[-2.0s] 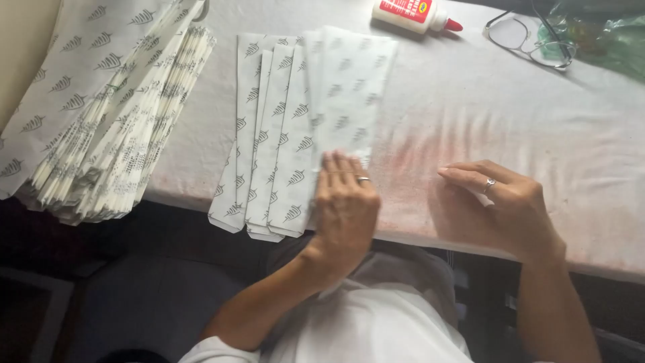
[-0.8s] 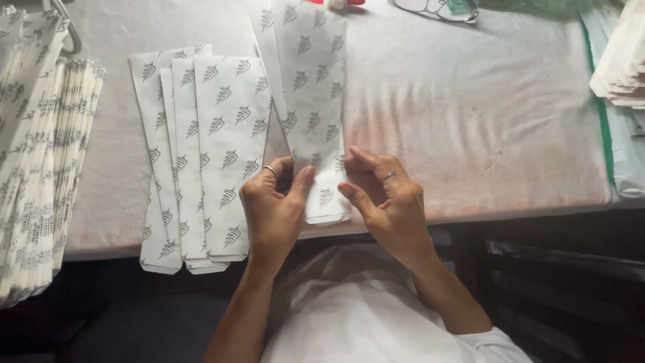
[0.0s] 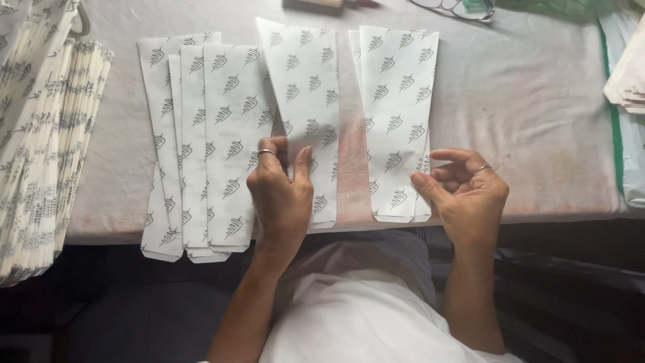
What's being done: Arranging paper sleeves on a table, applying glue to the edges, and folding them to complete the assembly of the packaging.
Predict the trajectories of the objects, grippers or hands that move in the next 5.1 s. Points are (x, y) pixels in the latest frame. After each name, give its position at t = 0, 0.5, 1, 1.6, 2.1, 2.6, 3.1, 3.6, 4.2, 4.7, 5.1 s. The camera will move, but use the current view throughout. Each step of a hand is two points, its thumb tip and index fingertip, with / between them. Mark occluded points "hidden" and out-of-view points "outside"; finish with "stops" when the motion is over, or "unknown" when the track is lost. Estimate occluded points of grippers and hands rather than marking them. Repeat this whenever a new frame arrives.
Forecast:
white leaf-print paper sleeve: (421, 136) (428, 130) (440, 140) (469, 115) (492, 112) (487, 109) (487, 108) (478, 107) (570, 116) (588, 112) (588, 112)
white leaf-print paper sleeve: (395, 119) (397, 115) (390, 103) (386, 113) (386, 113) (386, 113) (386, 113) (386, 113) (405, 126) stops
white leaf-print paper sleeve with shawarma logo: (305, 119) (367, 111) stops
left hand: (306, 148)/(288, 143) (406, 195)/(406, 148) (410, 196)/(397, 150) (455, 216)/(467, 206) (460, 210)/(464, 209) (468, 205)/(469, 210) (474, 197)/(464, 205) (444, 207)/(460, 174) (418, 221)/(402, 183) (392, 215)/(398, 207) (399, 218)/(397, 203)
right hand: (412, 174)/(432, 155) (455, 174)/(461, 167) (446, 173)/(454, 163) (510, 191)/(512, 196) (489, 215)/(492, 211) (488, 213)/(493, 208) (485, 200)/(494, 204) (486, 183)/(497, 178) (585, 180)/(592, 184) (577, 178)/(577, 180) (424, 217)/(427, 204)

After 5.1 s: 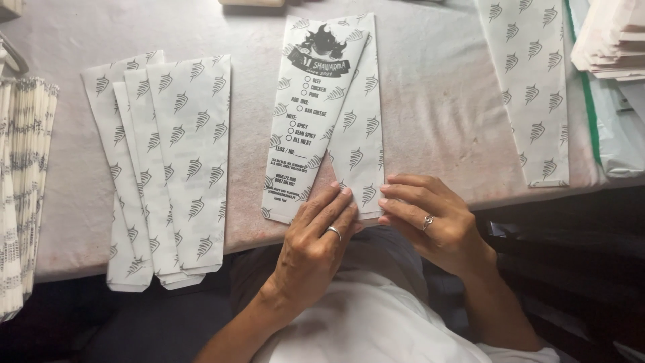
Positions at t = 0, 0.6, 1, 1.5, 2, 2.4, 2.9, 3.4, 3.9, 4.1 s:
white leaf-print paper sleeve: (357, 126) (358, 125) (358, 126) (360, 123) (371, 122) (478, 94) stops
white leaf-print paper sleeve with shawarma logo: (305, 116) (305, 116) (305, 116) (305, 116) (305, 116) (307, 108) (307, 109) (352, 94) (379, 109) (377, 111)
left hand: (359, 221)/(355, 206) (357, 214)/(356, 212) (373, 208)/(362, 207) (344, 213)/(356, 186) (341, 198)/(351, 175) (304, 166)/(272, 134) (318, 159)/(265, 141) (333, 151)/(304, 114) (372, 209)/(385, 166) (376, 226)/(377, 207)
right hand: (382, 218)/(383, 205) (383, 211)/(385, 211) (378, 209)/(382, 206) (389, 199)/(389, 182) (399, 179)/(406, 174) (503, 162)/(521, 155) (493, 168)/(520, 154) (388, 188)/(395, 174) (389, 146)/(395, 132) (398, 131)/(410, 108)

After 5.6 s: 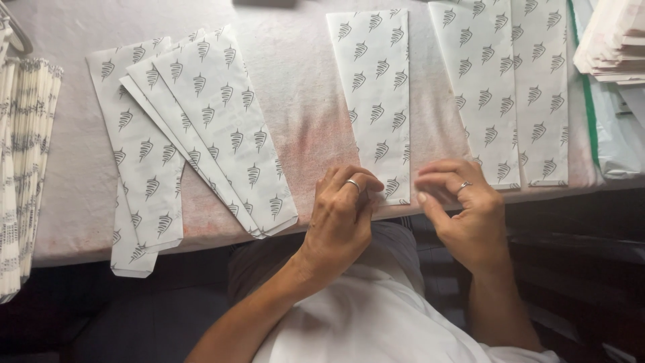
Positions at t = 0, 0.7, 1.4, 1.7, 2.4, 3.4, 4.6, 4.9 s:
white leaf-print paper sleeve with shawarma logo: (377, 104) (416, 96) (438, 99) stops
white leaf-print paper sleeve: (230, 129) (230, 129) (228, 128) (243, 123) (276, 116) (365, 107) (377, 104) (377, 103)
left hand: (369, 198)/(379, 192) (346, 193)/(342, 167) (287, 179)/(208, 145) (287, 173)/(245, 142) (279, 178)/(271, 146) (361, 204)/(362, 192) (394, 203)/(391, 206) (390, 201)/(391, 199)
right hand: (417, 194)/(417, 185) (441, 170)/(451, 164) (441, 164)/(450, 164) (305, 190)/(317, 167) (282, 175)/(300, 154) (387, 148)/(394, 134) (403, 198)/(406, 197) (407, 197)/(408, 195)

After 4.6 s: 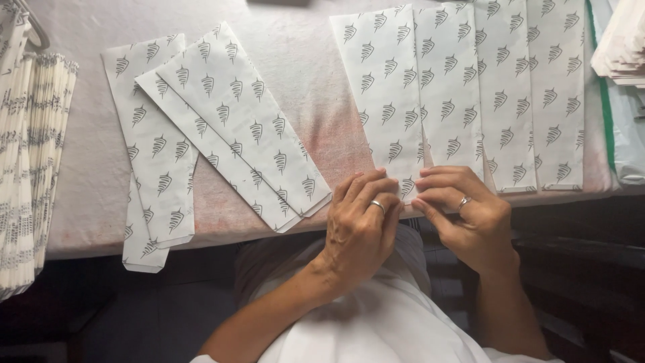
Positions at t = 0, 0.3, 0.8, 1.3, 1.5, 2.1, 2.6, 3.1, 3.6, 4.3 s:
white leaf-print paper sleeve: (385, 103) (386, 102) (389, 100) (401, 102) (400, 103) (396, 109) stops
white leaf-print paper sleeve: (247, 119) (247, 119) (247, 119) (247, 119) (247, 119) (292, 72) (317, 70) (397, 85) (354, 102) (339, 106)
white leaf-print paper sleeve: (212, 146) (212, 146) (212, 146) (212, 146) (212, 146) (266, 106) (259, 101) (258, 87) (225, 104) (220, 118)
left hand: (401, 203)/(398, 206) (397, 201)/(397, 199) (387, 195)/(400, 172) (398, 198)/(405, 171) (401, 197)/(404, 179) (358, 158)/(348, 124) (342, 146)/(352, 172) (373, 134)/(357, 131) (323, 146)/(322, 131) (356, 208)/(363, 211)
right hand: (410, 198)/(413, 198) (413, 197)/(416, 195) (453, 195)/(461, 187) (454, 195)/(460, 187) (436, 190)/(449, 182) (347, 91)/(354, 49) (362, 76)/(366, 65) (439, 112)/(450, 95) (393, 131)/(397, 111) (383, 168)/(381, 161)

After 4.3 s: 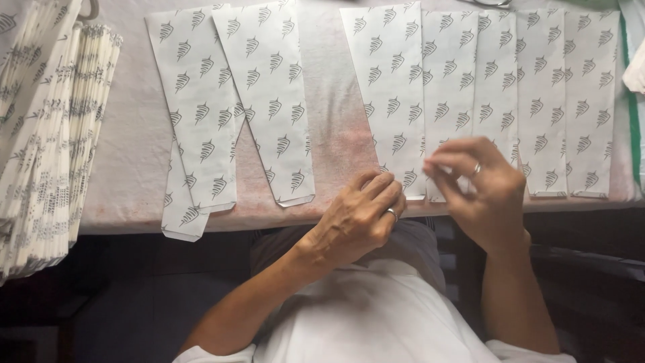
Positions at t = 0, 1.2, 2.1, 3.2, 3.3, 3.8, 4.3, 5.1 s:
white leaf-print paper sleeve: (272, 103) (272, 103) (298, 98) (345, 104) (345, 103) (343, 99) (341, 101) (338, 108)
left hand: (395, 201)/(401, 204) (334, 182)/(336, 161) (290, 142)/(257, 109) (351, 206)/(354, 199) (348, 206)/(352, 198) (351, 201)/(351, 201) (349, 197)/(348, 194) (237, 149)/(160, 134)
right hand: (428, 162)/(428, 155) (415, 194)/(415, 189) (339, 178)/(336, 158) (369, 202)/(360, 199) (369, 201)/(360, 200) (370, 195)/(365, 200) stops

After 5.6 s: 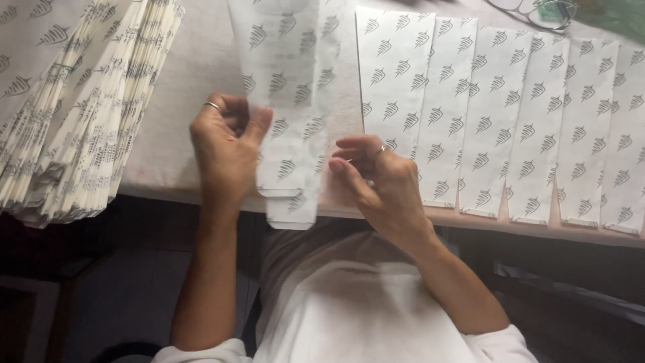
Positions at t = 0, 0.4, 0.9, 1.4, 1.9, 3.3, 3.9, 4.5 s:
white leaf-print paper sleeve: (314, 131) (342, 108) (341, 107) (339, 105) (347, 104) (347, 101) (343, 106) (343, 106)
white leaf-print paper sleeve: (280, 91) (292, 99) (290, 99) (290, 99) (290, 99) (289, 96) (296, 98) (293, 100)
left hand: (272, 108)/(256, 107) (278, 113)/(260, 99) (349, 215)/(344, 200) (333, 205)/(338, 199) (328, 200)/(336, 197) (295, 179)/(284, 150) (301, 199)/(298, 176) (289, 193)/(290, 186)
right hand: (333, 164)/(338, 148) (363, 129)/(373, 121) (368, 130)/(379, 135) (359, 197)/(347, 197) (358, 198)/(348, 198) (361, 191)/(343, 184) (335, 192)/(320, 181) (296, 192)/(296, 191)

